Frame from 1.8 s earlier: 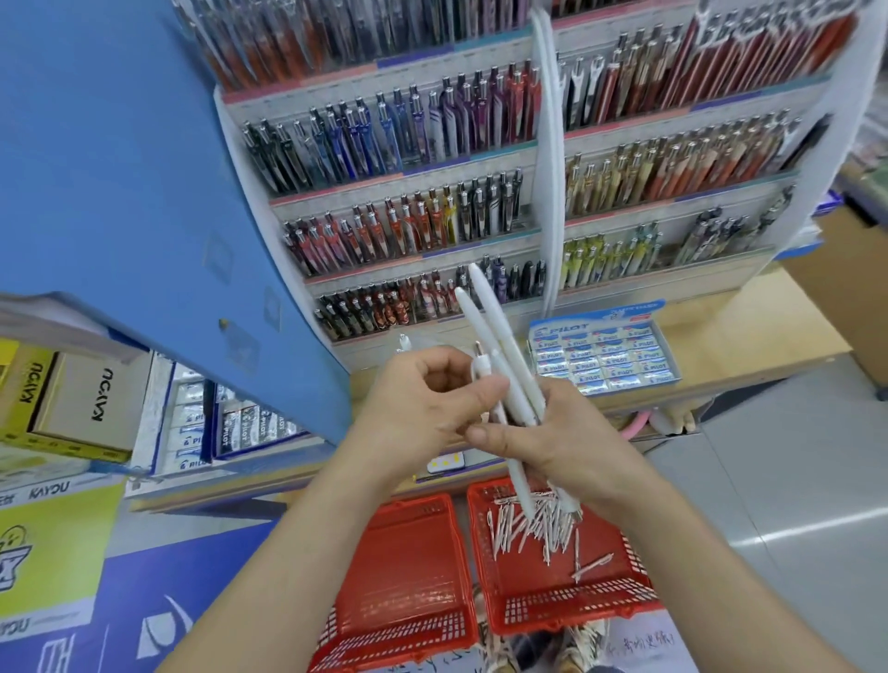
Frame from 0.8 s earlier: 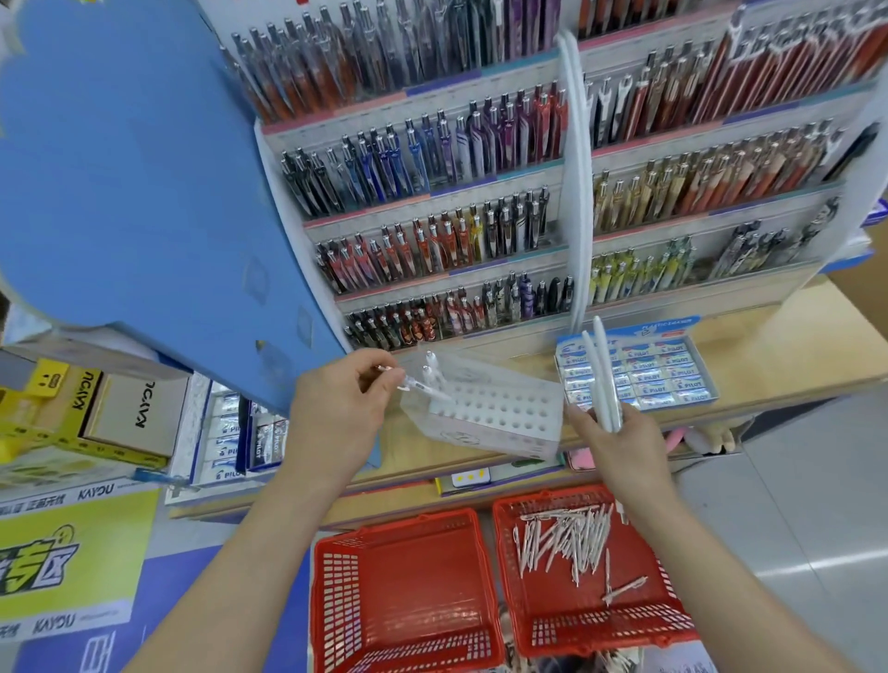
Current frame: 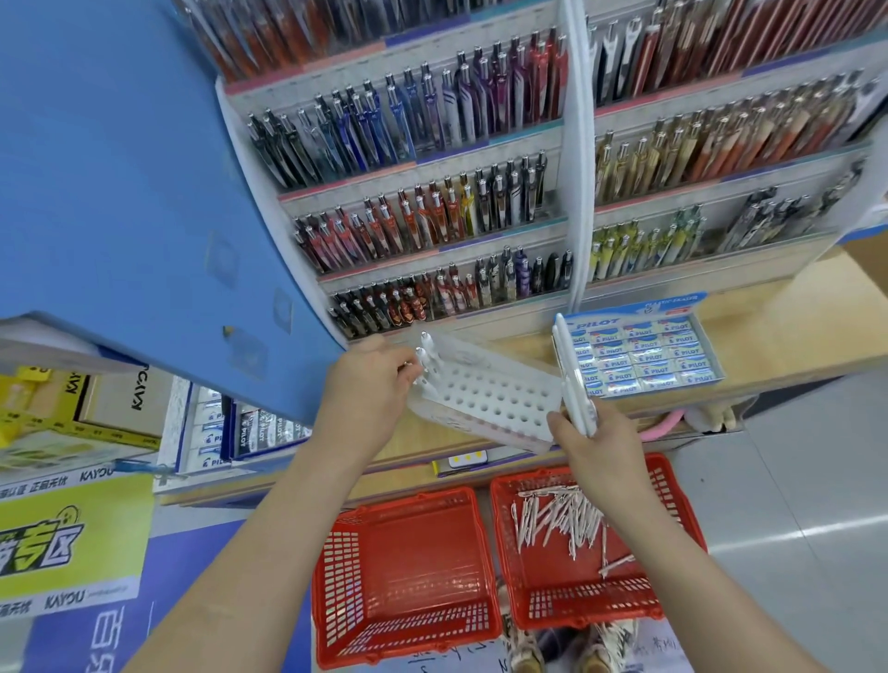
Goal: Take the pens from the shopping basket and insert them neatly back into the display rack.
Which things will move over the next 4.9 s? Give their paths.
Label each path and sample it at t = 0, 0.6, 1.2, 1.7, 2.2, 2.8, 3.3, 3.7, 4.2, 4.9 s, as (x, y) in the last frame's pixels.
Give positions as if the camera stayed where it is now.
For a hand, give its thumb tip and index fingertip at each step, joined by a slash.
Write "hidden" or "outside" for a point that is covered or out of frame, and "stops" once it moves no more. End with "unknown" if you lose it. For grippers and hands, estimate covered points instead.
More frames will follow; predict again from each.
clear perforated pen holder: (486, 394) (489, 394) (454, 426) (454, 426) (454, 426) (454, 426) (477, 396) (484, 394) stops
bunch of white pens: (573, 377) (568, 375) (583, 424) (664, 390) (562, 396) (505, 347) (576, 374) (569, 379) (572, 376) (570, 370)
white pen: hidden hidden (529, 403) (530, 375) (541, 378) (462, 388) (416, 363) (434, 354) (433, 344) (431, 353)
left hand: (417, 359)/(419, 362) (415, 360)/(414, 362) (548, 385)/(540, 421) (446, 381)/(440, 378) (493, 425)/(516, 424) (462, 385)/(460, 376) (396, 350)/(398, 344) (426, 332)/(425, 331) (427, 312)/(422, 311) (437, 333)/(431, 328)
right hand: (554, 414)/(572, 438) (550, 408)/(563, 426) (542, 407)/(520, 459) (616, 375)/(619, 383) (533, 377)/(500, 386) (503, 379)/(516, 398) (545, 407)/(563, 435) (545, 411)/(559, 434) (547, 408)/(557, 426) (547, 401)/(559, 419)

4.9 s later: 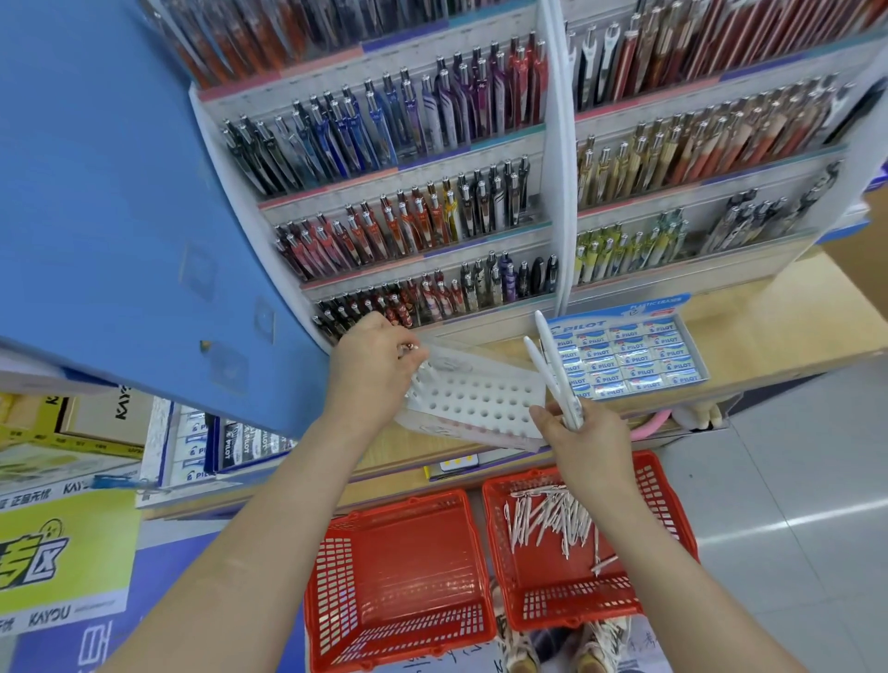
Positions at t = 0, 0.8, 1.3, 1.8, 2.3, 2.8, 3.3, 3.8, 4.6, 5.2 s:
bunch of white pens: (556, 375) (600, 389) (631, 386) (599, 388) (545, 375) (526, 412) (521, 404) (518, 406) (516, 406) (519, 397)
white pen: hidden (582, 349) (544, 375) (473, 406) (398, 399) (400, 406) (397, 392) (400, 394) (404, 391) (406, 387)
left hand: (423, 340)/(417, 335) (521, 389)/(524, 406) (482, 413)/(491, 403) (413, 414)/(413, 409) (365, 373)/(365, 379) (385, 381)/(379, 392) (373, 353)/(369, 357) (391, 372)/(383, 381) (407, 389)/(391, 388) (402, 381)/(391, 398)
right hand: (534, 406)/(547, 424) (578, 354)/(555, 366) (596, 341)/(578, 357) (540, 391)/(525, 391) (524, 401)/(550, 432) (515, 434)/(521, 464) (526, 439)/(531, 456) (527, 444)/(534, 455) (528, 441)/(534, 452) (531, 430)/(540, 448)

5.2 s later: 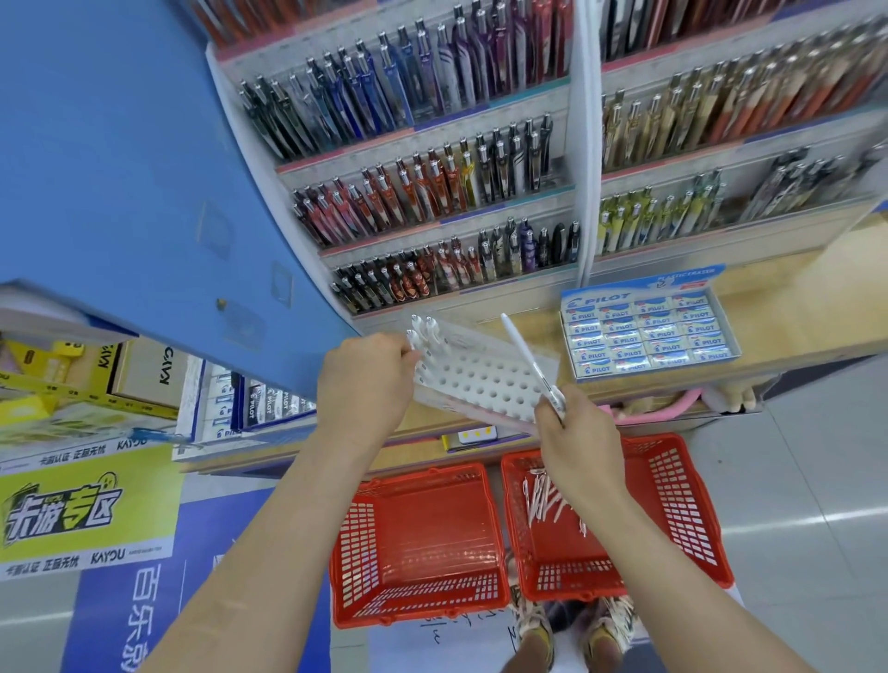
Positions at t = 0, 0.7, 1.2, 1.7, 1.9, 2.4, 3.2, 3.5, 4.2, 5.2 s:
bunch of white pens: (534, 368) (530, 335) (553, 388) (573, 420) (580, 409) (595, 401) (535, 375) (497, 364) (418, 351) (424, 352)
white pen: hidden hidden (451, 306) (460, 372) (415, 335) (432, 342) hidden hidden hidden hidden
left hand: (415, 348)/(404, 365) (522, 364)/(524, 378) (440, 330)/(467, 339) (410, 349)/(411, 346) (379, 311)/(384, 312) (425, 324)/(422, 328) (462, 338)/(467, 340) (454, 358)/(453, 351) (406, 339)/(406, 343) (422, 345)/(420, 344)
right hand: (545, 401)/(553, 419) (532, 367)/(546, 376) (496, 393)/(513, 361) (517, 367)/(514, 381) (566, 371)/(546, 353) (584, 355)/(555, 360) (606, 339)/(574, 364) (568, 358)/(554, 361) (541, 393)/(554, 381) (540, 387)/(539, 401)

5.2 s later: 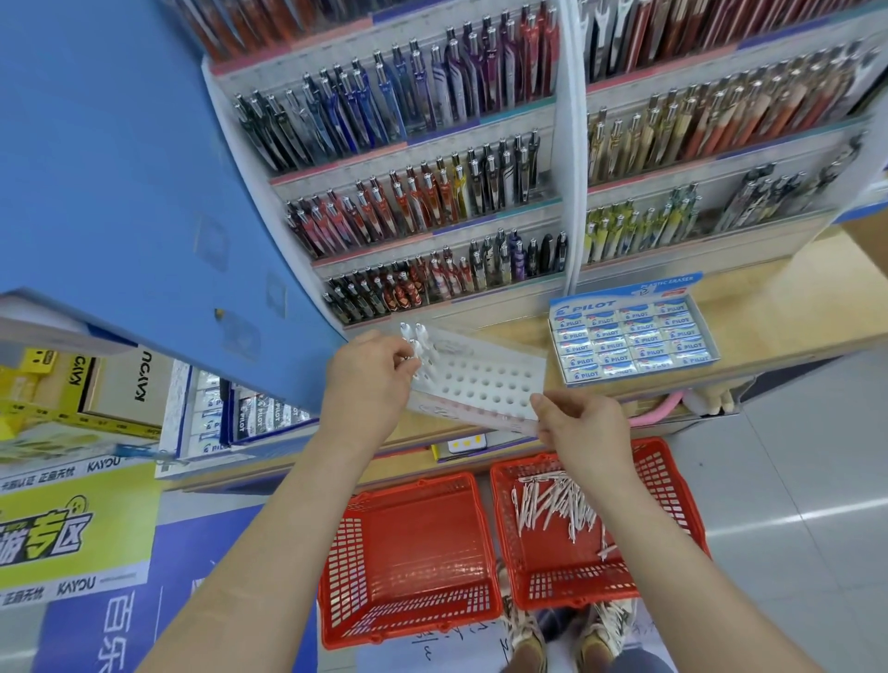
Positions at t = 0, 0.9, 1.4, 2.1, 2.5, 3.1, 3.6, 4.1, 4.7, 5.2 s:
bunch of white pens: hidden hidden (613, 507) (592, 500) (595, 516) (608, 529) (663, 533) (723, 522) (601, 413) (548, 356)
white pen: hidden hidden hidden (534, 518) (540, 520) (568, 530) (636, 537) (662, 513) (506, 405) (395, 352)
left hand: (416, 353)/(414, 353) (496, 444)/(513, 438) (558, 548)/(567, 550) (539, 504)/(521, 497) (547, 508)/(532, 509) (568, 510)/(570, 513) (634, 511)/(636, 514) (642, 475)/(628, 453) (463, 376)/(466, 367) (377, 329)/(386, 326)
right hand: (533, 393)/(533, 406) (680, 476)/(666, 467) (657, 552)/(648, 548) (586, 501)/(593, 507) (587, 508)/(592, 524) (597, 510)/(591, 516) (639, 515)/(628, 531) (686, 533)/(683, 522) (561, 414)/(570, 415) (529, 383)/(542, 394)

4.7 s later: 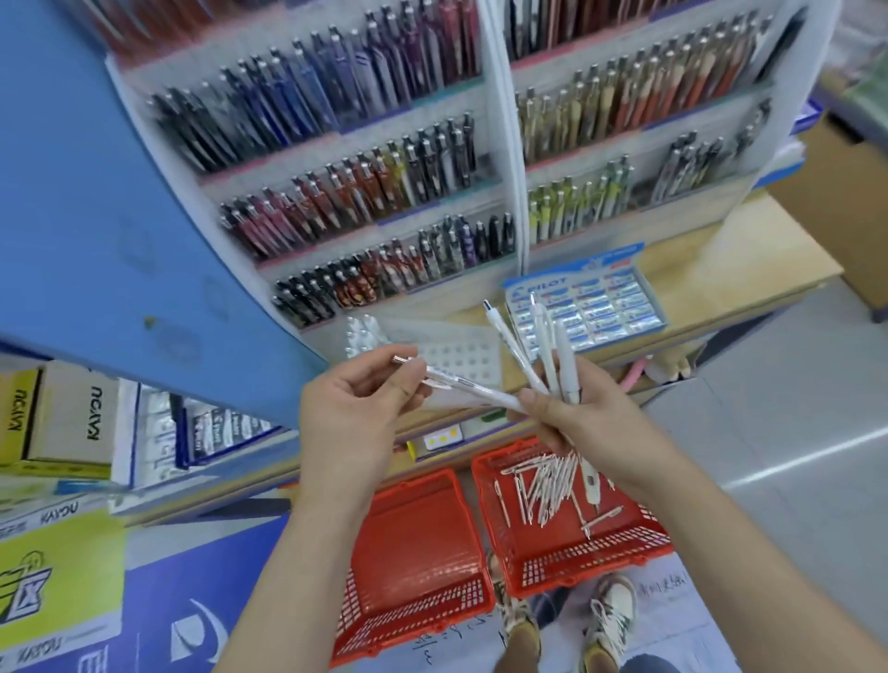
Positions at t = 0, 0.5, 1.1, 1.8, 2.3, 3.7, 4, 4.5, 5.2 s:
clear perforated pen holder: (433, 361) (423, 361) (433, 366) (435, 359) (440, 355) (416, 366) (420, 369) (416, 369) (422, 365)
bunch of white pens: (558, 382) (506, 335) (502, 359) (506, 345) (511, 331) (499, 360) (503, 369) (503, 370) (508, 361)
white pen: (465, 384) (346, 343) (384, 332) (395, 330) (394, 328) hidden hidden hidden hidden
left hand: (418, 360)/(419, 350) (325, 322)/(333, 318) (378, 308)/(378, 309) (396, 302)/(389, 298) (398, 308)/(384, 286) (337, 338)/(340, 343) (355, 351)/(352, 352) (354, 338)/(350, 345) (349, 357)/(356, 365)
right hand: (521, 388)/(529, 388) (490, 364)/(504, 373) (485, 378)/(503, 379) (489, 363)/(504, 367) (498, 347)/(503, 370) (486, 382)/(493, 390) (482, 388)/(489, 392) (482, 387)/(488, 391) (483, 378)/(492, 383)

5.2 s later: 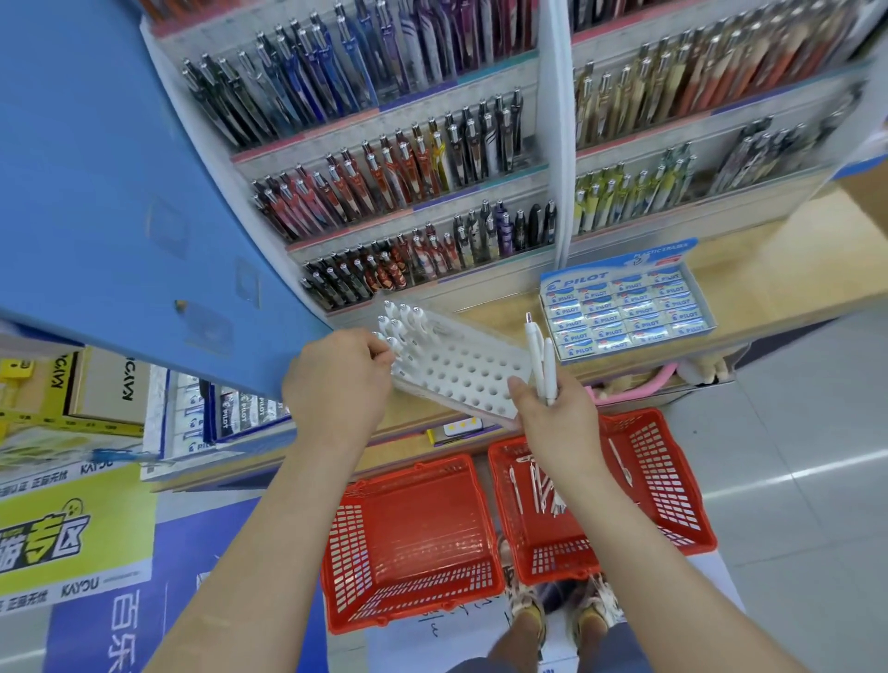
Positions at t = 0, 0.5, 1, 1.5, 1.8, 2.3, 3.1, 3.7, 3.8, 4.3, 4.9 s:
bunch of white pens: (541, 361) (566, 401) (576, 407) (578, 413) (587, 414) (584, 401) (563, 403) (587, 391) (574, 393) (568, 385) (551, 374)
white pen: hidden (546, 337) (461, 326) (399, 313) (413, 326) (412, 328) hidden hidden hidden hidden hidden
white pen: hidden hidden hidden hidden hidden hidden (562, 359) (470, 353) (459, 351) (395, 352) (402, 351)
left hand: (377, 347)/(384, 355) (418, 306)/(425, 325) (430, 293)/(437, 294) (365, 289)/(376, 283) (398, 306)/(404, 304) (403, 315)/(401, 299) (475, 357)/(487, 374) (414, 352)/(425, 339) (400, 342)/(407, 332) (369, 333)/(373, 334) (391, 333)/(389, 343)
right hand: (514, 376)/(522, 382) (534, 353)/(507, 352) (514, 353)/(495, 378) (556, 385)/(535, 359) (567, 353)/(549, 335) (559, 359)/(535, 337) (556, 325)/(516, 325) (540, 358)/(559, 354) (527, 360)/(533, 362) (559, 355)/(529, 350) (546, 372)/(519, 375)

